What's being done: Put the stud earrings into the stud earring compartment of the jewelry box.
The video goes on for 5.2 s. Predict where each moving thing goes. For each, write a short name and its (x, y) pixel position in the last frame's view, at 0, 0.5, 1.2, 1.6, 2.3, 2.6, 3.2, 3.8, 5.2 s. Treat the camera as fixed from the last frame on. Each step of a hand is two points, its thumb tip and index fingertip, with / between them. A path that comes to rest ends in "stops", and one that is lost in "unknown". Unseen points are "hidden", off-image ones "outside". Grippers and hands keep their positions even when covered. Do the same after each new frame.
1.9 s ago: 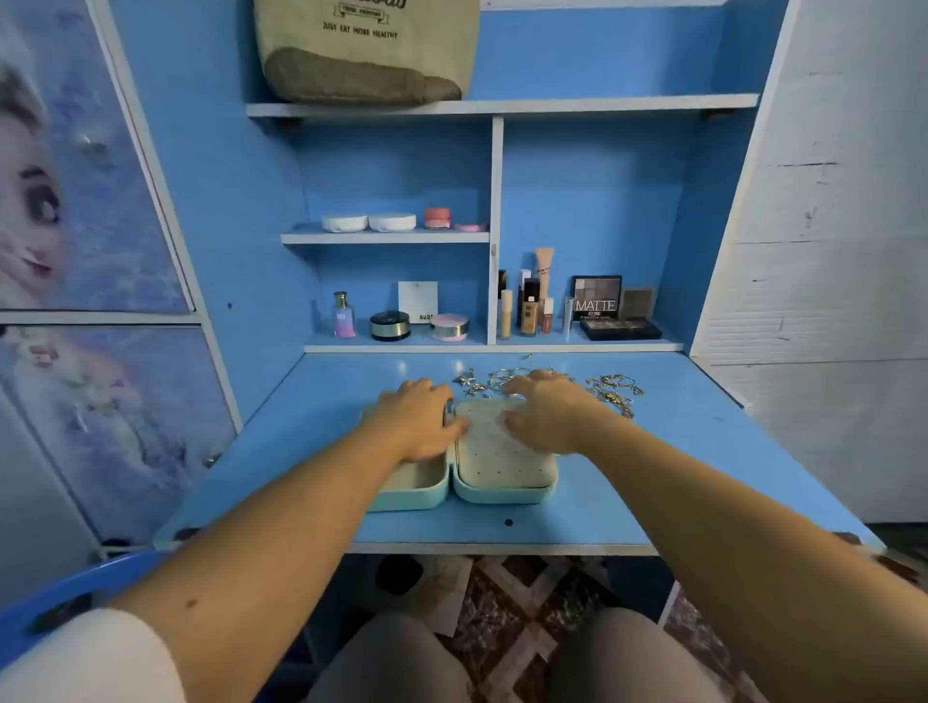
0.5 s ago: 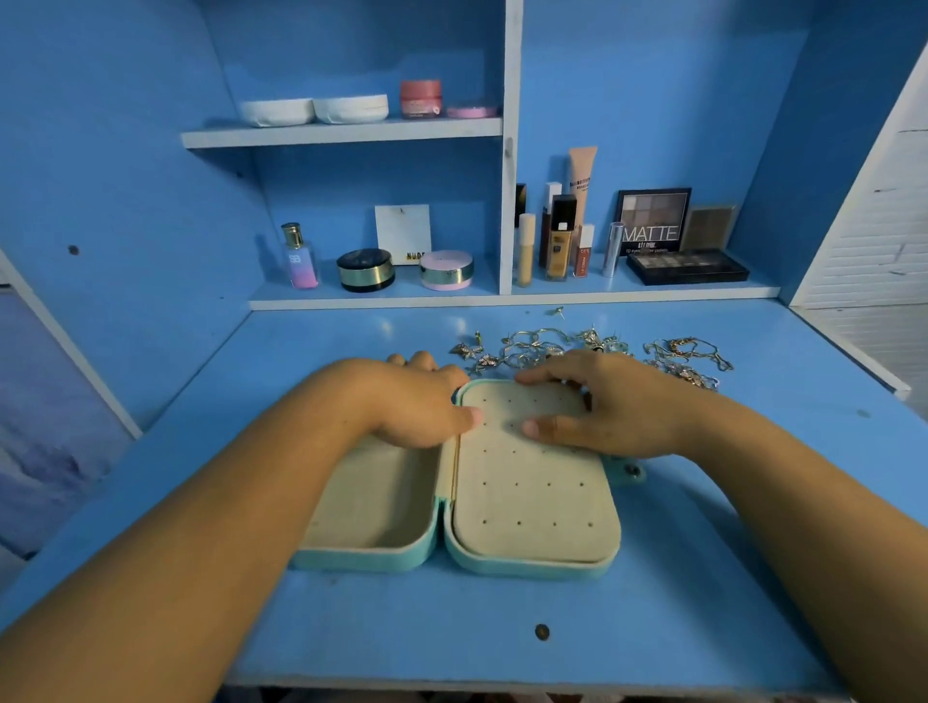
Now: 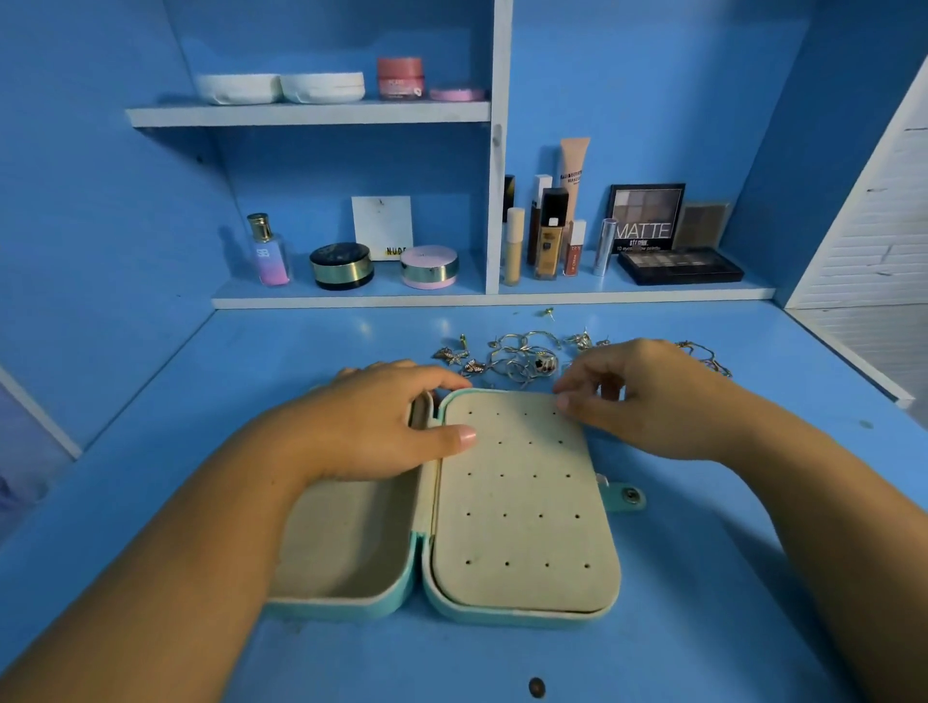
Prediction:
beige perforated earring panel: (521, 502) (523, 504) (533, 481) (529, 492) (529, 492) (529, 492) (521, 499) (523, 495) (516, 465)
green gem stud earring: hidden hidden hidden hidden hidden hidden (526, 421) (513, 395) hidden
left hand: (481, 432)/(483, 387) (483, 433)/(480, 381) (487, 441)/(490, 362) (489, 450)/(494, 367) (493, 445)/(493, 365) (493, 445)/(492, 366) (524, 434)/(525, 398) (500, 385)/(508, 393) (509, 346)/(515, 331)
right hand: (559, 396)/(554, 396) (542, 403)/(550, 398) (540, 378)/(535, 357) (534, 341)/(534, 347) (477, 320)/(462, 314) (526, 402)/(513, 395) (551, 391)/(540, 381) (548, 388)/(538, 367) (538, 359)/(519, 303)

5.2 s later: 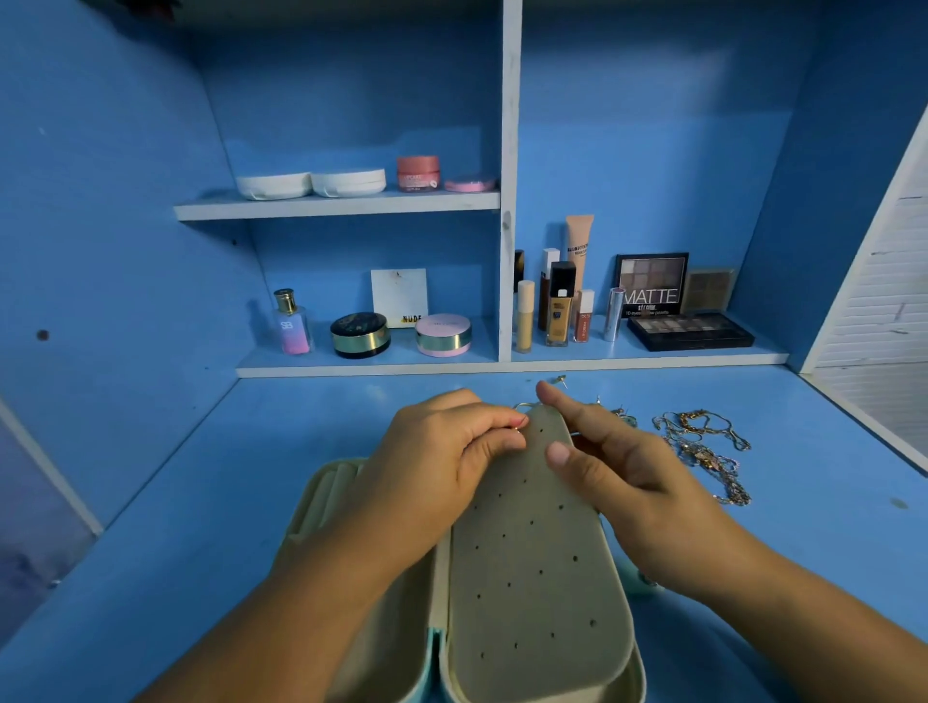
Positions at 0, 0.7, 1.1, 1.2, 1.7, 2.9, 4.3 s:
beige perforated earring panel: (534, 558) (525, 555) (521, 555) (523, 553) (507, 547) (473, 541) (480, 543)
green gem stud earring: hidden (505, 430) (511, 435) (516, 436) (500, 418) hidden (477, 414)
left hand: (523, 429)/(528, 411) (503, 422)/(515, 435) (518, 422)/(523, 443) (520, 421)/(521, 442) (499, 407)/(526, 358) (472, 406)/(495, 371) (481, 410)/(500, 373)
right hand: (552, 450)/(532, 383) (567, 496)/(532, 390) (559, 495)/(527, 384) (560, 494)/(528, 384) (543, 500)/(521, 421) (625, 438)/(622, 435) (504, 401)/(493, 417)

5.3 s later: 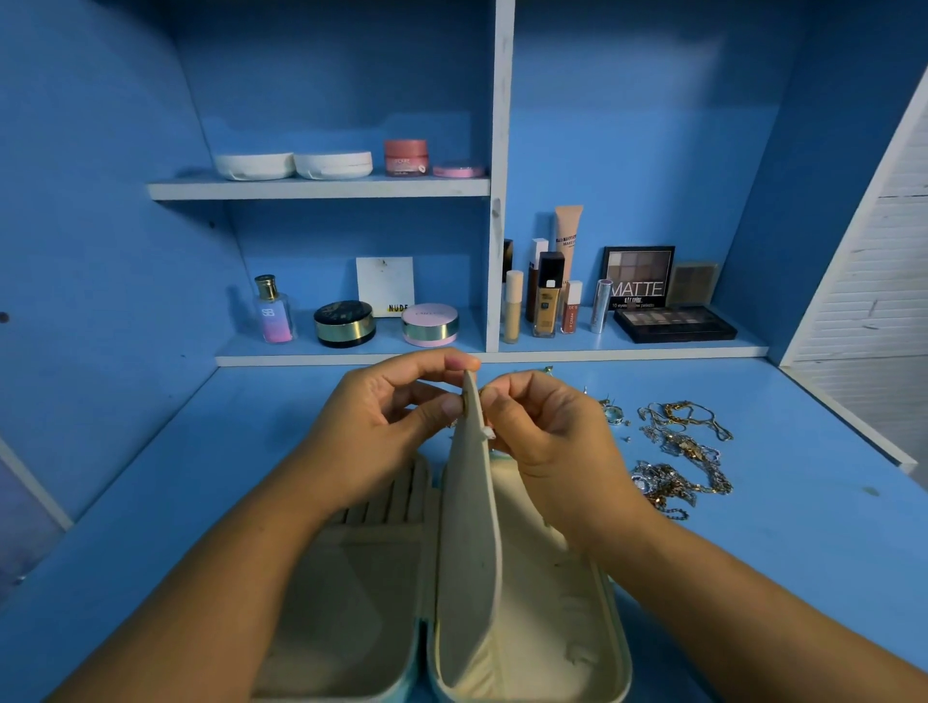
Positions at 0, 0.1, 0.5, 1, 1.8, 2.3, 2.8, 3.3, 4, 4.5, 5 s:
beige perforated earring panel: (468, 529) (472, 533) (467, 532) (470, 534) (535, 557) (531, 578) stops
green gem stud earring: (548, 368) (548, 368) (548, 368) (548, 368) (548, 368) (548, 368) (543, 360) (539, 402) (528, 508) stops
left hand: (466, 400)/(489, 356) (466, 401)/(487, 362) (464, 400)/(477, 363) (466, 402)/(486, 361) (515, 517)/(495, 421) (519, 542)/(498, 439) (498, 545)/(498, 444) (492, 546)/(495, 446) (506, 536)/(499, 453) (513, 506)/(490, 450) (518, 518)/(506, 458)
right hand: (482, 392)/(471, 404) (478, 392)/(469, 404) (477, 407)/(476, 396) (472, 402)/(469, 408) (576, 449)/(534, 411) (554, 504)/(533, 456) (543, 369)/(535, 359) (516, 450)/(508, 443) (652, 419)/(638, 415) (627, 418)/(628, 420) (634, 416)/(631, 421)

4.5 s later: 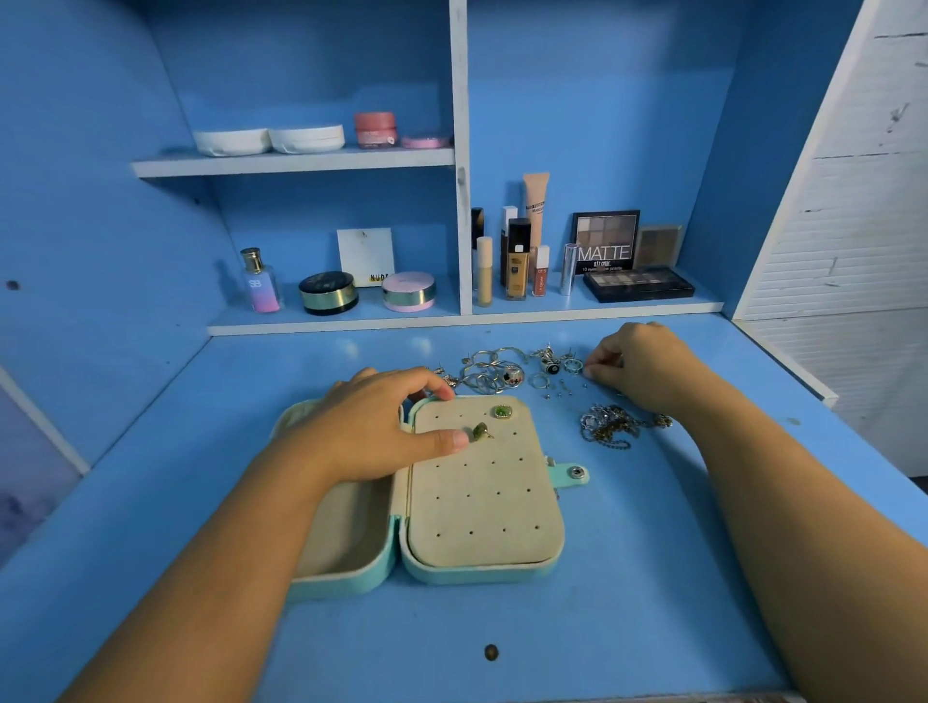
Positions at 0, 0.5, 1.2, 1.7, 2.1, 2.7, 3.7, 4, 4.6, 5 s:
green gem stud earring: (480, 432) (480, 432) (488, 436) (486, 436) (481, 427) (483, 428) (490, 401) (493, 394) (488, 448) (497, 450)
left hand: (472, 437)/(456, 395) (477, 448)/(470, 401) (499, 452)/(504, 427) (493, 446)/(491, 436) (484, 434)/(484, 429) (485, 430)/(487, 425) (487, 396)/(501, 392) (486, 385)/(493, 358) (481, 407)/(507, 393) (504, 441)/(503, 425)
right hand: (585, 367)/(586, 370) (591, 366)/(588, 370) (561, 386)/(567, 384) (564, 380)/(566, 380) (568, 374)/(574, 377) (527, 397)/(532, 407) (519, 364)/(506, 361) (521, 359)/(499, 352) (565, 353)/(540, 348) (533, 405)/(526, 404)

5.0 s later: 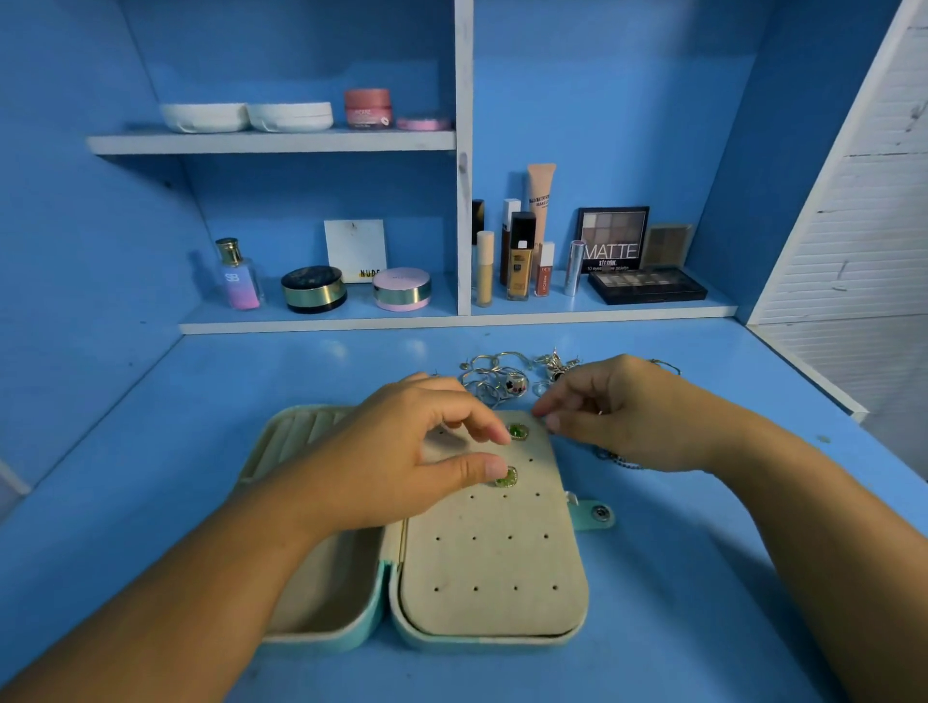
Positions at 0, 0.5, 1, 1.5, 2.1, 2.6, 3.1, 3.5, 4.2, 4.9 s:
beige perforated earring panel: (492, 525) (494, 521) (490, 494) (473, 494) (450, 487) (437, 481) (419, 475) (419, 479) (429, 480) (431, 483)
green gem stud earring: (505, 475) (504, 455) (497, 412) (480, 392) (463, 382) (450, 375) hidden hidden hidden hidden
left hand: (514, 466)/(511, 445) (499, 446)/(511, 451) (496, 405)/(506, 408) (476, 385)/(524, 358) (460, 377)/(502, 351) (448, 374)/(483, 345) (425, 372)/(454, 337) (430, 373)/(458, 336) (445, 375)/(466, 338) (445, 376)/(472, 339)
right hand: (542, 420)/(535, 418) (535, 405)/(529, 407) (529, 374)/(497, 357) (523, 393)/(493, 337) (584, 398)/(580, 395) (574, 397)/(578, 399) (579, 394)/(586, 397) (465, 378)/(459, 395) (456, 375)/(446, 395) (452, 387)/(448, 374)

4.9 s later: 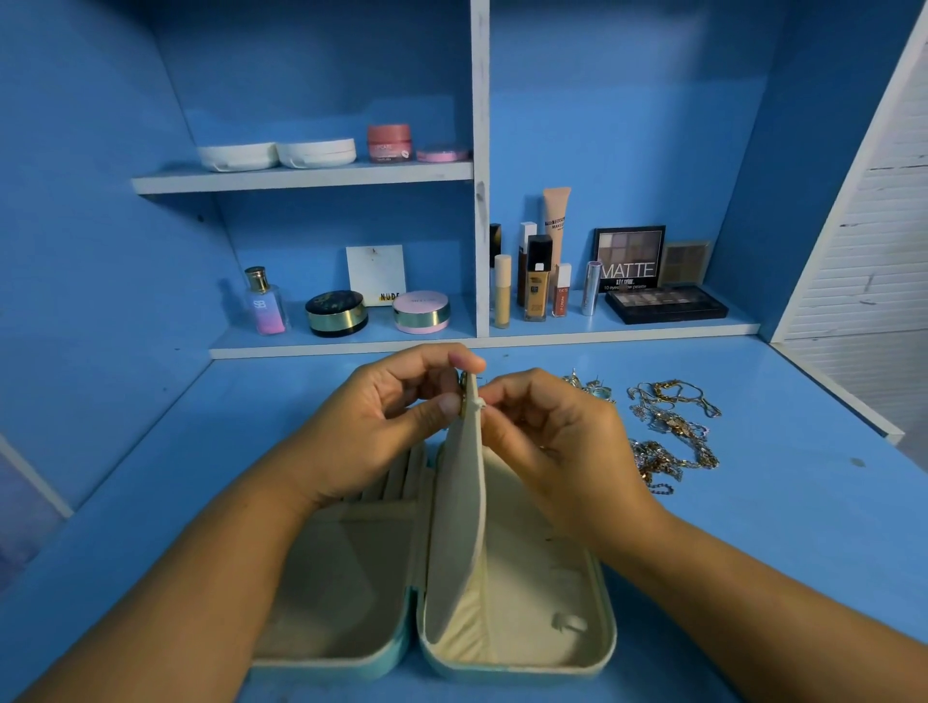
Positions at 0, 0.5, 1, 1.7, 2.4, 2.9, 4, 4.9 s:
beige perforated earring panel: (457, 512) (515, 524) (516, 554) stops
small silver stud earring: hidden hidden hidden hidden hidden (482, 386) (502, 466) (492, 454)
left hand: (467, 403)/(494, 366) (516, 519)/(501, 374) (511, 553)/(489, 408) (513, 548)/(499, 420) (517, 538)/(495, 419) (511, 539)/(490, 416) (510, 466)/(513, 458) (503, 458)/(503, 462)
right hand: (474, 413)/(470, 400) (543, 446)/(518, 386) (568, 518)/(529, 439) (598, 410)/(592, 410) (521, 380)/(507, 369) (483, 375)/(484, 374) (601, 412)/(587, 410) (587, 409)/(593, 417)

